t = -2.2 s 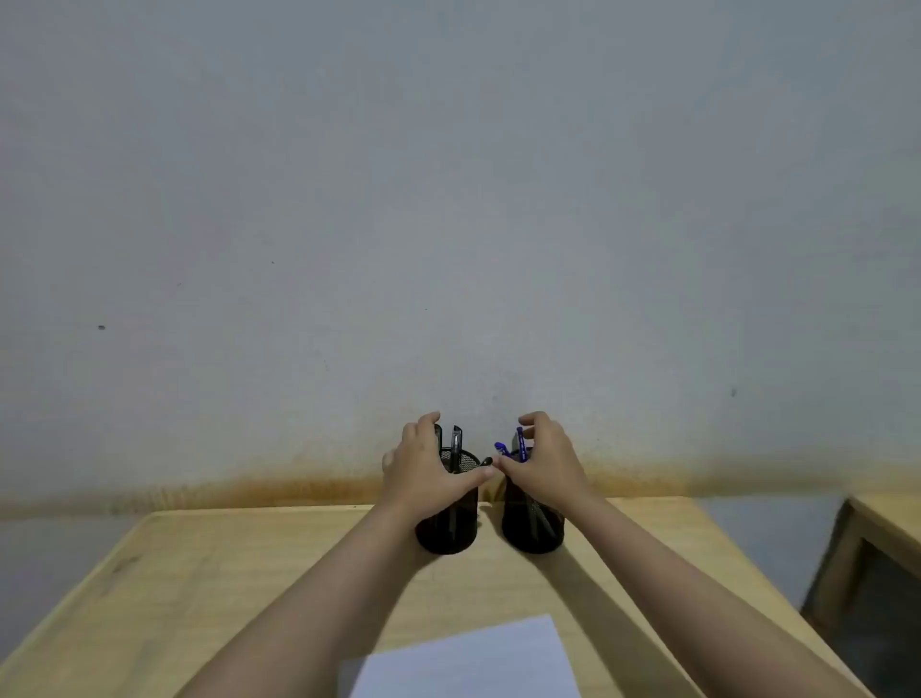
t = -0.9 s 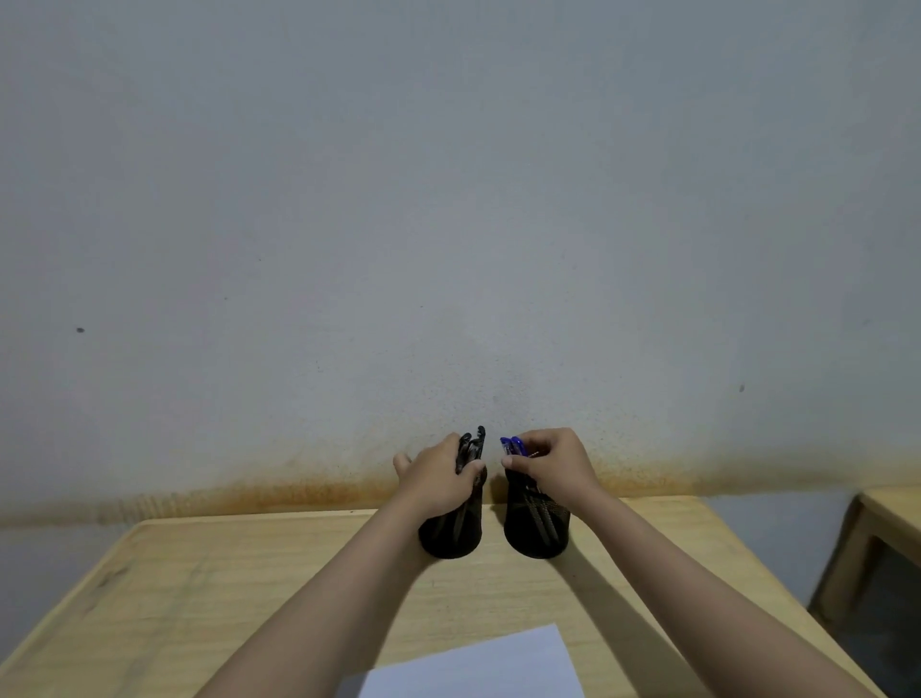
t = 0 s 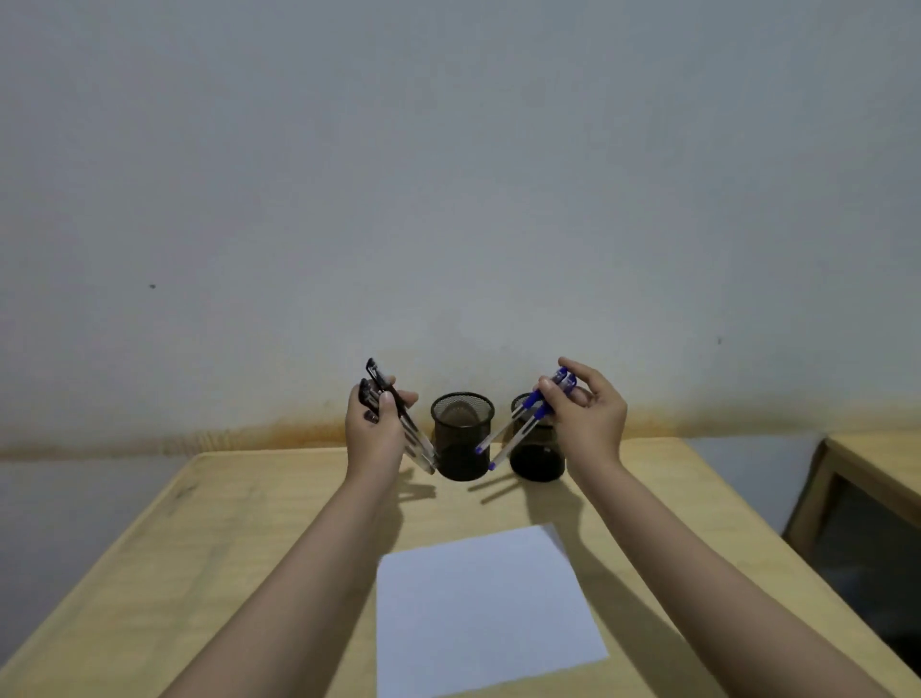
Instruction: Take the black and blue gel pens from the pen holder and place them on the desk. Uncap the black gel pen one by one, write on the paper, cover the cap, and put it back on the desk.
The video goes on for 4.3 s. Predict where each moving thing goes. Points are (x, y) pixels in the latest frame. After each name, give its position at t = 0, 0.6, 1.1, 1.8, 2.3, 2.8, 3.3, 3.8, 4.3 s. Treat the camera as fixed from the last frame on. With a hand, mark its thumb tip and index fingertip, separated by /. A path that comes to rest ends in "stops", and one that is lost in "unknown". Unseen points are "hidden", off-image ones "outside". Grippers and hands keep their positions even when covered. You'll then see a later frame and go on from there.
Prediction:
black gel pen: hidden (391, 507) (392, 550) (392, 550) (390, 554) (405, 514) (425, 490) (454, 496) (461, 499)
bunch of black gel pens: (399, 419) (396, 485) (409, 515) (383, 509) stops
pair of blue gel pens: (527, 417) (519, 493) (500, 509) (520, 517) stops
black pen cap: hidden hidden hidden (358, 554) (357, 557) (365, 520) (362, 514) (342, 510) (319, 564)
left hand: (382, 391)/(392, 377) (394, 469)/(351, 435) (404, 494)/(356, 466) (412, 615)/(405, 566) (390, 625)/(398, 568) (366, 567)/(354, 518) (367, 511)/(378, 499) (338, 520)/(340, 510) (319, 568)/(325, 554)
right hand: (543, 383)/(555, 361) (545, 470)/(561, 464) (528, 483)/(540, 470) (430, 515)/(427, 511) (418, 548)/(416, 544) (432, 513)/(432, 506) (400, 504)/(404, 491) (418, 492)/(422, 500) (421, 505)/(419, 509)

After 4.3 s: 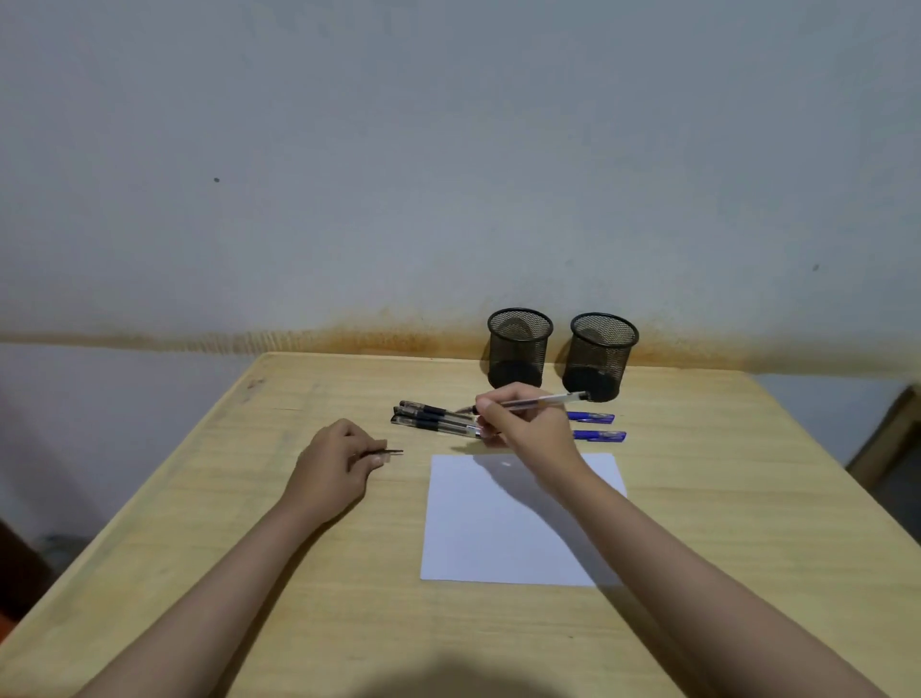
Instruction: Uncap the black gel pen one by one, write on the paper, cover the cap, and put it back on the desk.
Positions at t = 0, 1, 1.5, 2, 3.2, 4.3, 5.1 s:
black gel pen: (521, 403) (491, 428) (483, 432) (485, 432) (490, 429) (465, 428) (360, 489)
black pen cap: (381, 452) (379, 447) (379, 447) (379, 447) (380, 447) (410, 425) (361, 440)
left hand: (380, 456)/(385, 445) (431, 515)/(437, 470) (432, 514)/(437, 470) (430, 515)/(437, 469) (382, 450)/(380, 430) (401, 429)/(417, 421) (317, 479)/(303, 433)
right hand: (481, 405)/(479, 409) (452, 432)/(467, 442) (446, 443)/(461, 445) (451, 445)/(466, 446) (446, 428)/(459, 433) (431, 430)/(432, 429) (349, 462)/(362, 448)

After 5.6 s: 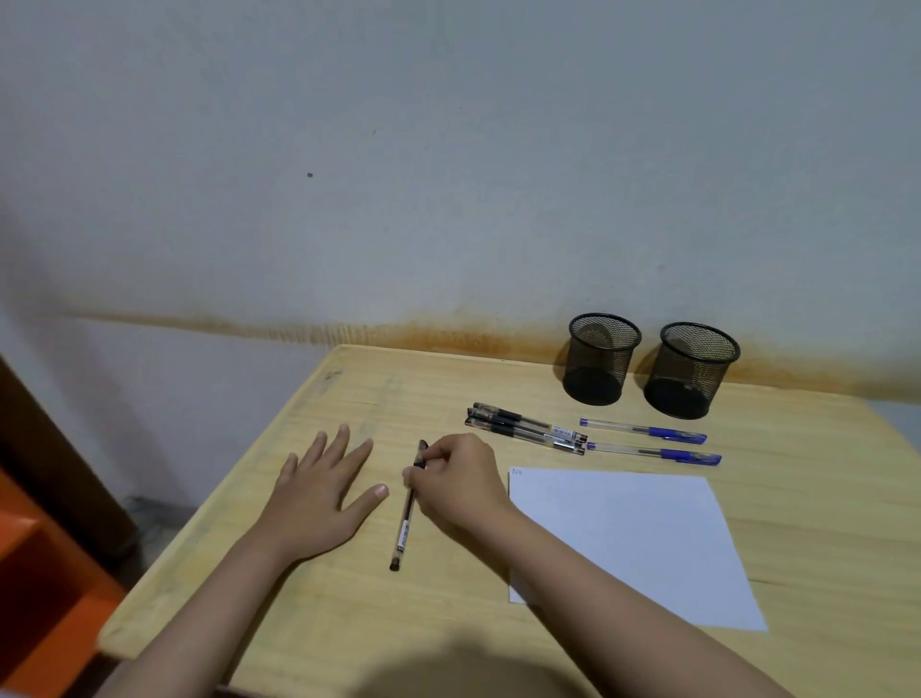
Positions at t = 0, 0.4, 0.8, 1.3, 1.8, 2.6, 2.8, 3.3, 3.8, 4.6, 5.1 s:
black gel pen: (524, 436) (504, 429) (502, 419) (568, 425) (615, 414) (645, 433) (641, 441) (643, 439) (612, 442) (593, 451) (596, 452)
black pen cap: (479, 423) (480, 422) (470, 414) (502, 429) (522, 419) (389, 430) (389, 455) (384, 453) (404, 450) stops
left hand: (386, 487)/(372, 433) (385, 487)/(370, 433) (392, 475)/(367, 421) (512, 435)/(522, 424) (521, 423)/(531, 414) (380, 429)/(387, 426) (377, 454)/(383, 445) (409, 446)/(406, 419) (536, 530)/(515, 467) (527, 522)/(512, 461) (526, 522)/(508, 459)
right hand: (409, 467)/(420, 472) (510, 422)/(508, 423) (508, 419)/(502, 419) (545, 420)/(543, 419) (555, 413)/(556, 409) (574, 421)/(578, 427) (569, 428)/(576, 433) (576, 431)/(584, 431) (549, 432)/(563, 442) (542, 455)/(558, 461) (545, 454)/(561, 461)

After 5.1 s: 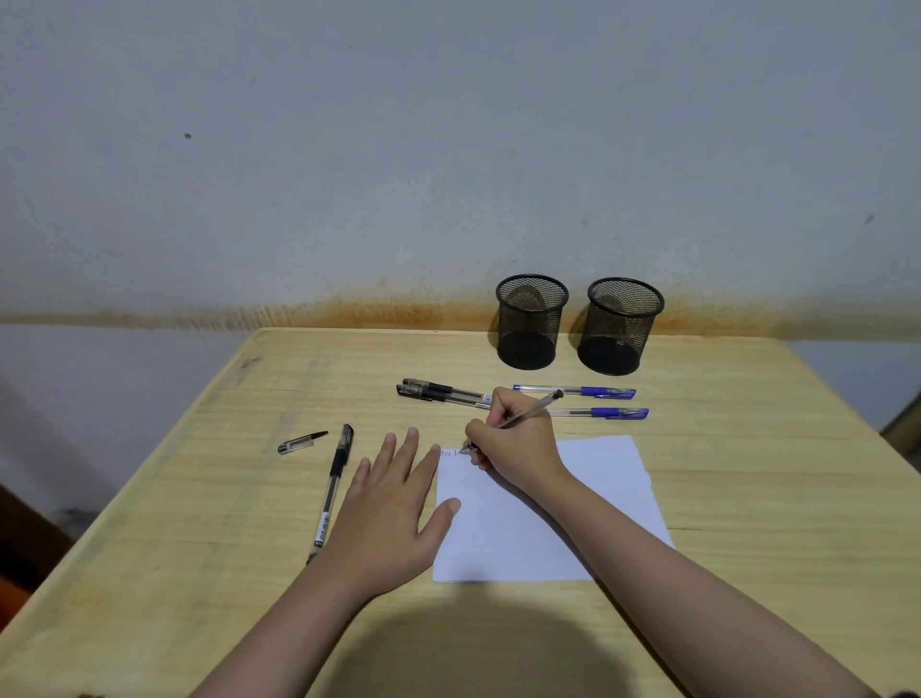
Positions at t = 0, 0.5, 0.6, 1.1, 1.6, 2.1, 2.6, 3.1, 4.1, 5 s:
black gel pen: (512, 422) (515, 420) (516, 418) (527, 415) (523, 416) (538, 414) (562, 434) (542, 451) (328, 505) (351, 514)
black pen cap: (302, 442) (302, 442) (302, 442) (302, 442) (305, 442) (413, 418) (465, 431) (453, 425) (362, 440) (369, 438)
left hand: (450, 499)/(436, 435) (450, 499)/(436, 437) (451, 498)/(437, 436) (389, 441)/(373, 408) (300, 448)/(306, 440) (407, 430)/(423, 417) (452, 436)/(467, 422) (442, 426)/(462, 411) (303, 458)/(300, 422) (302, 459)/(299, 422)
right hand: (475, 426)/(490, 431) (480, 426)/(496, 430) (481, 424)/(497, 429) (476, 392)/(499, 414) (467, 391)/(477, 415) (474, 414)/(484, 413) (485, 441)/(506, 432) (468, 453)/(479, 432) (349, 473)/(362, 460) (457, 390)/(460, 396)

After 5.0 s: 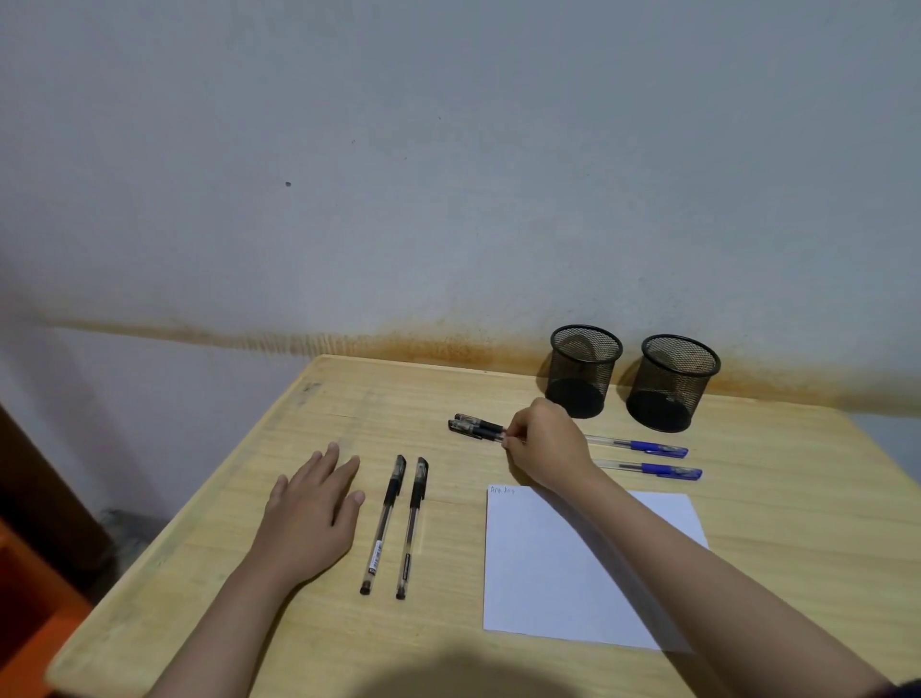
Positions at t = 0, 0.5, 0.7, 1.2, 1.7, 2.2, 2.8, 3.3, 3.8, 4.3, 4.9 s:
black gel pen: (497, 436) (516, 435) (539, 456) (630, 461) (602, 472) (651, 461) (634, 458) (600, 471) (588, 471) stops
black pen cap: (462, 427) (463, 418) (482, 431) (529, 438) (512, 441) (358, 453) (366, 468) stops
left hand: (358, 484)/(356, 448) (398, 463)/(390, 419) (470, 454)/(479, 408) (517, 442)/(533, 418) (489, 438)/(504, 424) (353, 458)/(359, 444) (432, 467)/(430, 440) (529, 558)/(509, 494) (538, 573)/(514, 492) stops
right hand: (507, 432)/(509, 438) (519, 435)/(519, 441) (532, 451)/(529, 458) (541, 455)/(546, 437) (529, 453)/(532, 450) (567, 435)/(573, 443) (572, 440)/(578, 452) (541, 459)/(552, 469) (536, 464)/(550, 475) stops

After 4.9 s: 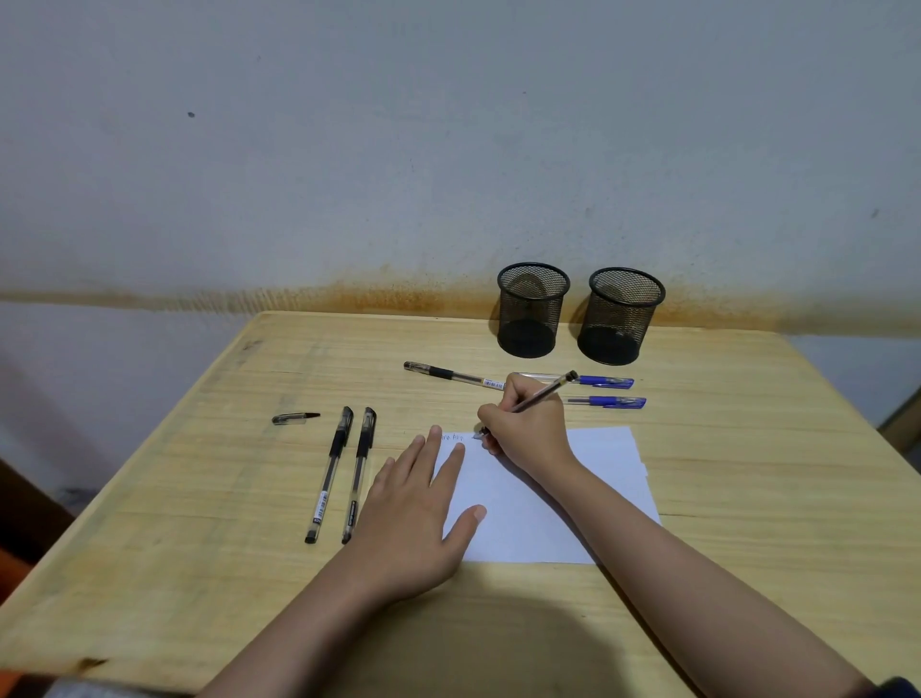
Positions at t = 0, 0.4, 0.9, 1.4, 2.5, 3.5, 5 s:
black gel pen: (528, 403) (531, 403) (529, 397) (508, 402) (553, 397) (885, 514) hidden
black pen cap: (295, 417) (295, 417) (304, 410) (312, 404) (485, 392) (905, 488) hidden
left hand: (476, 505)/(462, 432) (476, 504)/(461, 433) (360, 412)/(351, 385) (312, 408)/(321, 397) (470, 394)/(486, 377) (795, 516)/(800, 446) (796, 520)/(800, 475)
right hand: (487, 409)/(501, 414) (490, 409)/(504, 415) (479, 396)/(493, 399) (476, 399)/(471, 395) (522, 397)/(531, 398) (886, 529)/(899, 536) (891, 513)/(886, 505)

